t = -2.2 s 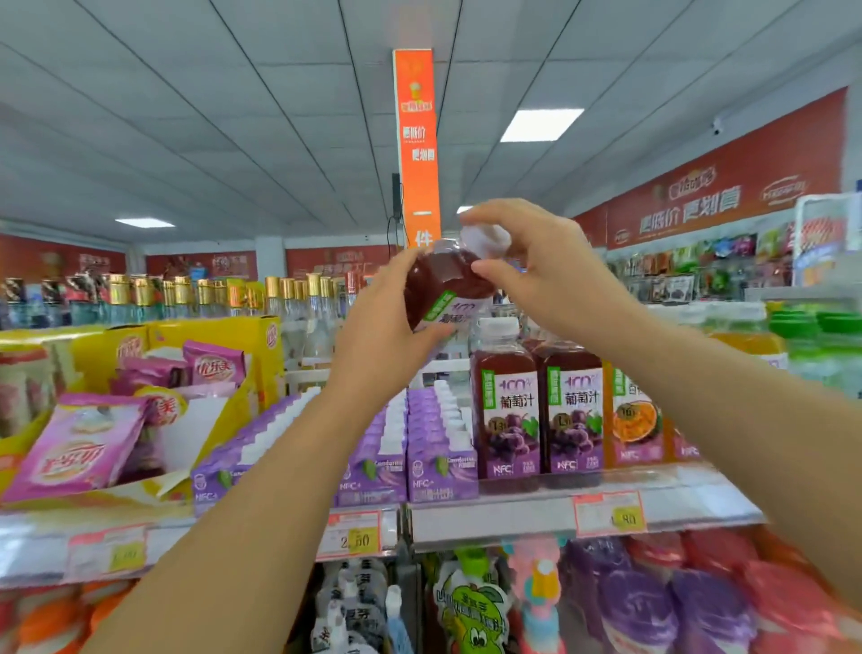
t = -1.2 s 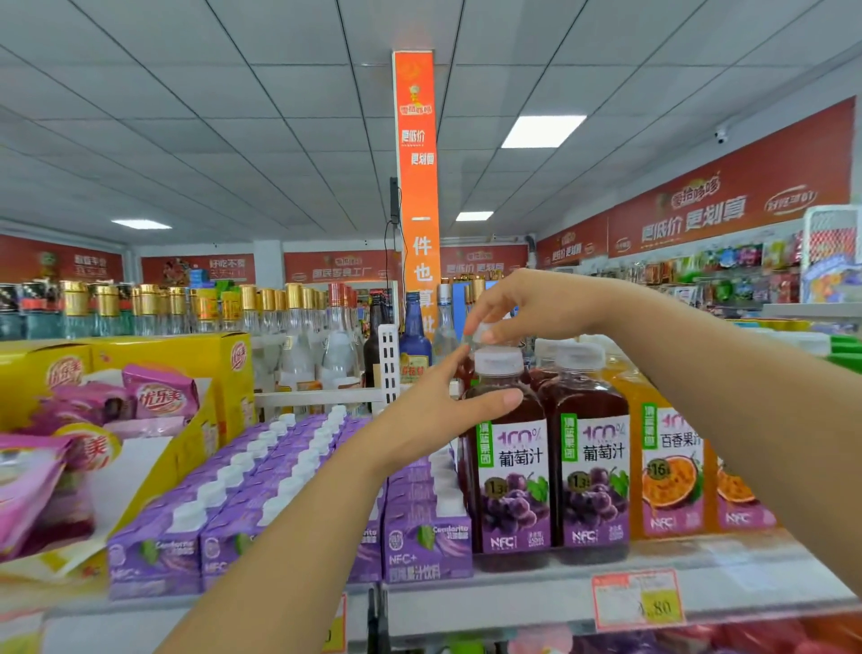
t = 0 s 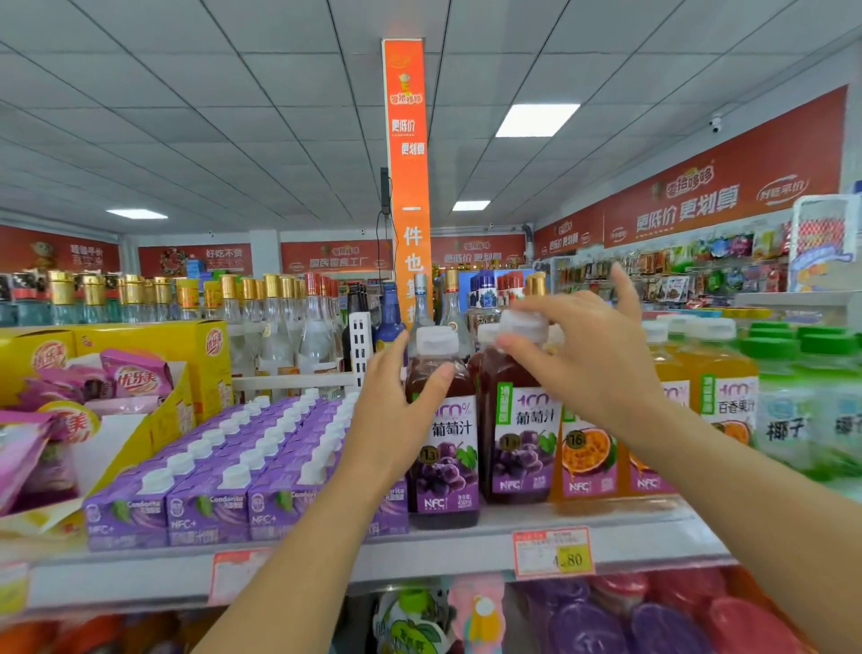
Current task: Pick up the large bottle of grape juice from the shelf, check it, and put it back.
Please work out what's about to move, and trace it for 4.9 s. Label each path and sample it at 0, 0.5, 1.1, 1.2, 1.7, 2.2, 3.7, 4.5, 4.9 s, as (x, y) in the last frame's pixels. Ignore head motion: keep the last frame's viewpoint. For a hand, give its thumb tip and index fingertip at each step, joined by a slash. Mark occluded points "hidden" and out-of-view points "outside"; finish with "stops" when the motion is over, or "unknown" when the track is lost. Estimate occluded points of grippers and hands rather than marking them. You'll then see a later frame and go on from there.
large grape juice bottle: (520, 411) (615, 608) outside outside outside outside outside outside outside
left hand: (451, 360)/(410, 319) (616, 611)/(587, 524) outside outside outside outside outside outside outside
right hand: (493, 328)/(507, 302) (597, 498)/(603, 462) outside outside outside outside outside outside outside

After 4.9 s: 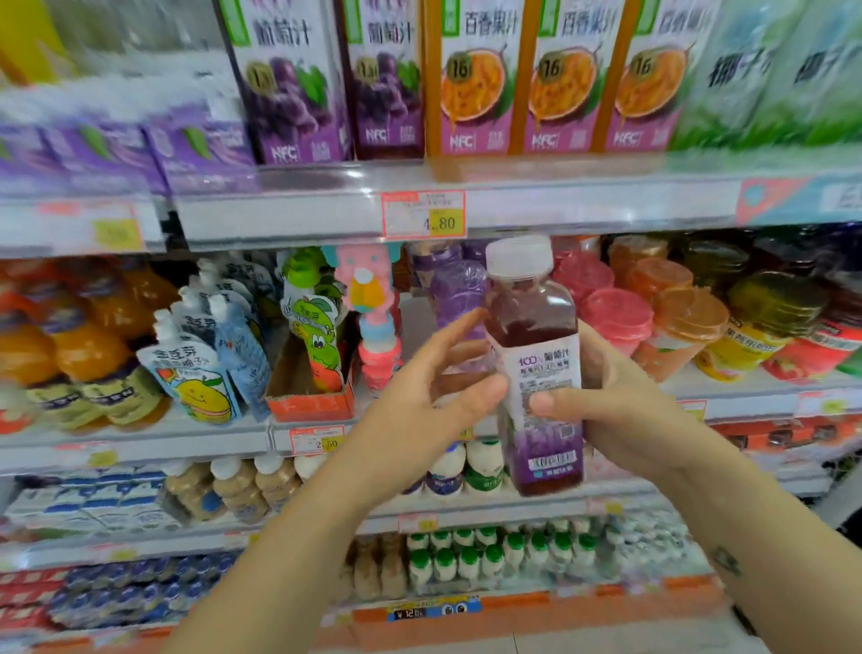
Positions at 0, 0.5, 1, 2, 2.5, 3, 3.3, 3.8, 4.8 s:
large grape juice bottle: (536, 371) (437, 230) (390, 18) (388, 59) (387, 71) stops
large grape juice bottle: (385, 70) (385, 70) hidden hidden hidden outside outside outside (453, 419)
left hand: (516, 377)/(493, 303) (435, 215)/(438, 201) (405, 38)/outside (335, 3)/outside outside outside outside outside (442, 449)/(424, 382)
right hand: (534, 426)/(508, 327) (431, 211)/(404, 169) outside outside outside outside outside outside (518, 353)/(507, 369)

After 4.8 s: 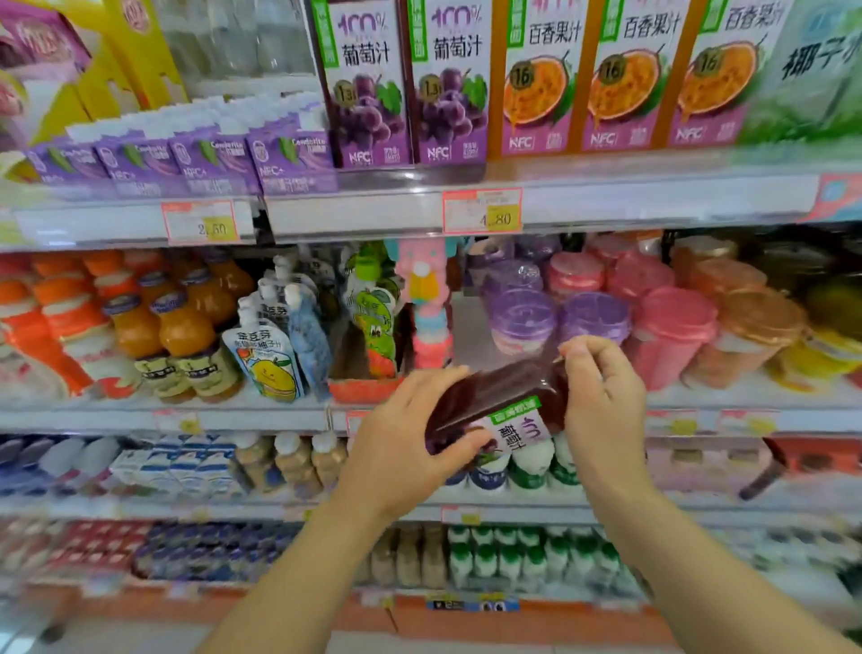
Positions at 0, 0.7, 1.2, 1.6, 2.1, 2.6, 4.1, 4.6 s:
large grape juice bottle: (501, 406) (539, 496) (532, 500) (527, 492) (525, 461) (547, 484) (519, 492) (471, 471)
left hand: (491, 426)/(475, 364) (522, 466)/(551, 486) (527, 476)/(542, 471) (511, 450)/(567, 489) (513, 412)/(535, 408) (486, 414)/(518, 411) (525, 457)/(529, 453) (463, 417)/(491, 451)
right hand: (569, 341)/(557, 356) (567, 413)/(527, 420) (568, 413)/(550, 411) (568, 416)/(561, 401) (520, 430)/(514, 410) (547, 436)/(520, 453) (518, 434)/(529, 414) (530, 426)/(509, 410)

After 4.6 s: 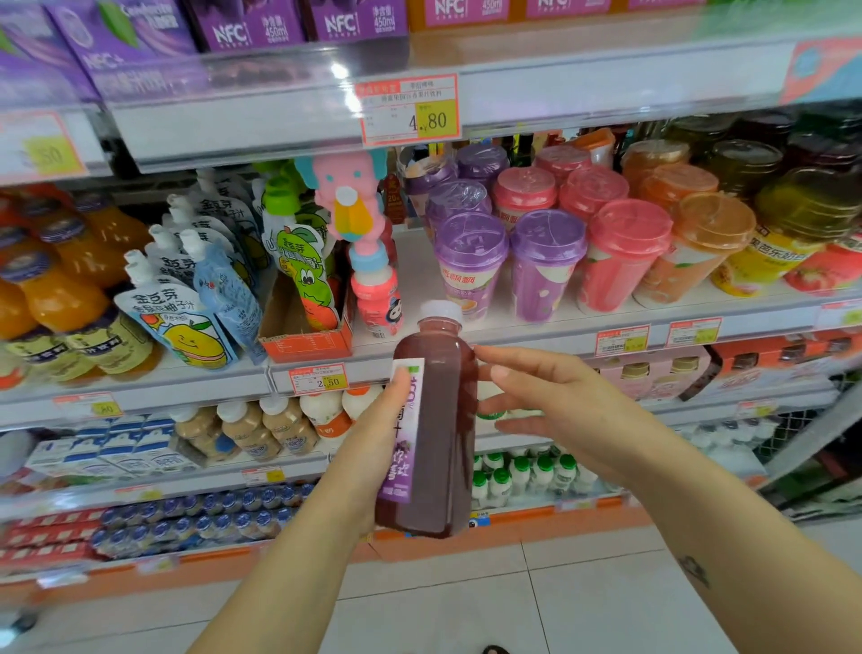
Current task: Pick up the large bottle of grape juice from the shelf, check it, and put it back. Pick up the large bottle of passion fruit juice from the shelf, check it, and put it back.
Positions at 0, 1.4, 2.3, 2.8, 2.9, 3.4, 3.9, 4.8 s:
large grape juice bottle: (428, 422) outside outside outside outside hidden hidden hidden
large passion fruit juice bottle: (461, 19) (461, 19) (461, 19) (461, 19) (461, 19) outside outside (525, 428)

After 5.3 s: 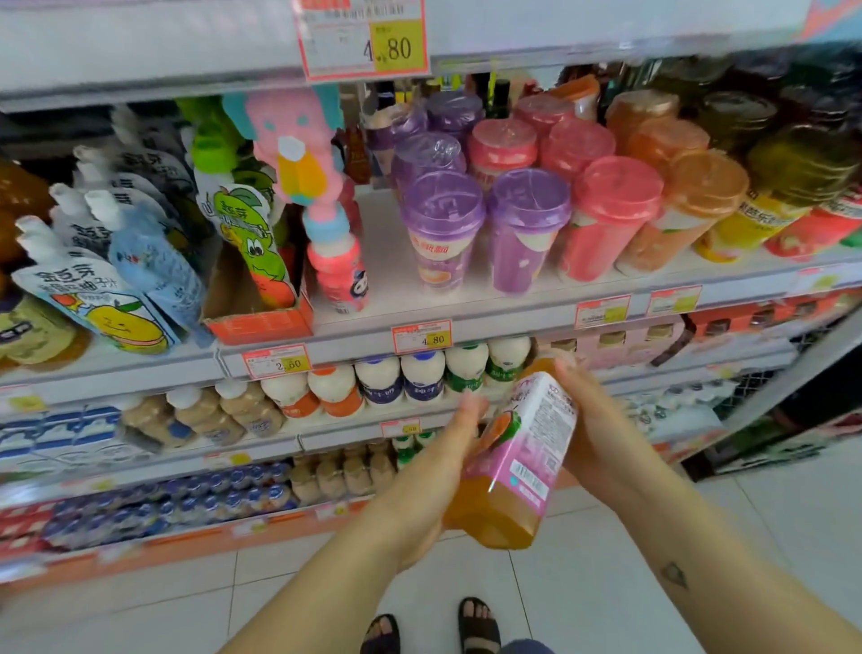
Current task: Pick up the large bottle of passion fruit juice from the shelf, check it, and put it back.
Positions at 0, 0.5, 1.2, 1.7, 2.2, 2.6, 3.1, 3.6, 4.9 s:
large passion fruit juice bottle: (519, 452) (522, 425) (539, 390) (541, 404) (526, 382) (487, 391) (497, 387) (530, 243) hidden
left hand: (484, 380)/(499, 389) (503, 403)/(559, 434) (527, 380)/(538, 337) (484, 366)/(520, 351) (528, 371)/(510, 310) (504, 378)/(511, 372) (501, 378)/(503, 352) (549, 306)/(521, 209) unknown
right hand: (540, 356)/(524, 362) (566, 370)/(569, 323) (531, 365)/(521, 332) (554, 370)/(510, 388) (560, 342)/(569, 295) (549, 355)/(533, 328) (529, 342)/(518, 291) (583, 174)/(558, 159) unknown

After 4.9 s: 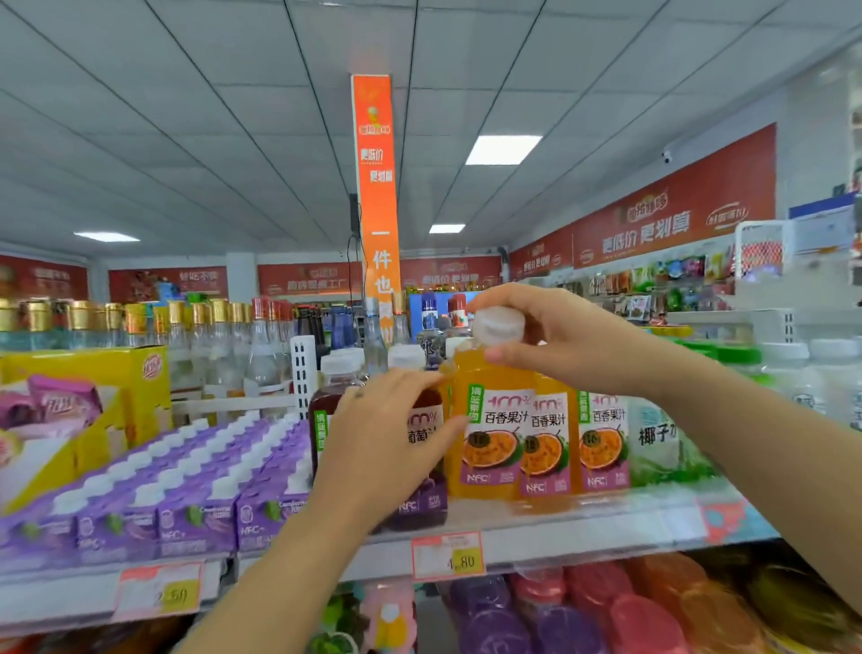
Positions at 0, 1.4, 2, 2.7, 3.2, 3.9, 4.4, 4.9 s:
large passion fruit juice bottle: (494, 409) (468, 402) (468, 402) (468, 402) (468, 402) (468, 402) hidden hidden
large passion fruit juice bottle: hidden (461, 375) (488, 262) (553, 389) outside outside outside outside
left hand: (473, 415)/(449, 374) (412, 354)/(415, 352) (425, 339)/(425, 325) (587, 425)/(535, 347) outside outside outside outside
right hand: (479, 348)/(461, 308) (438, 350)/(466, 335) (522, 170)/(523, 160) (638, 308)/(608, 309) outside outside outside outside

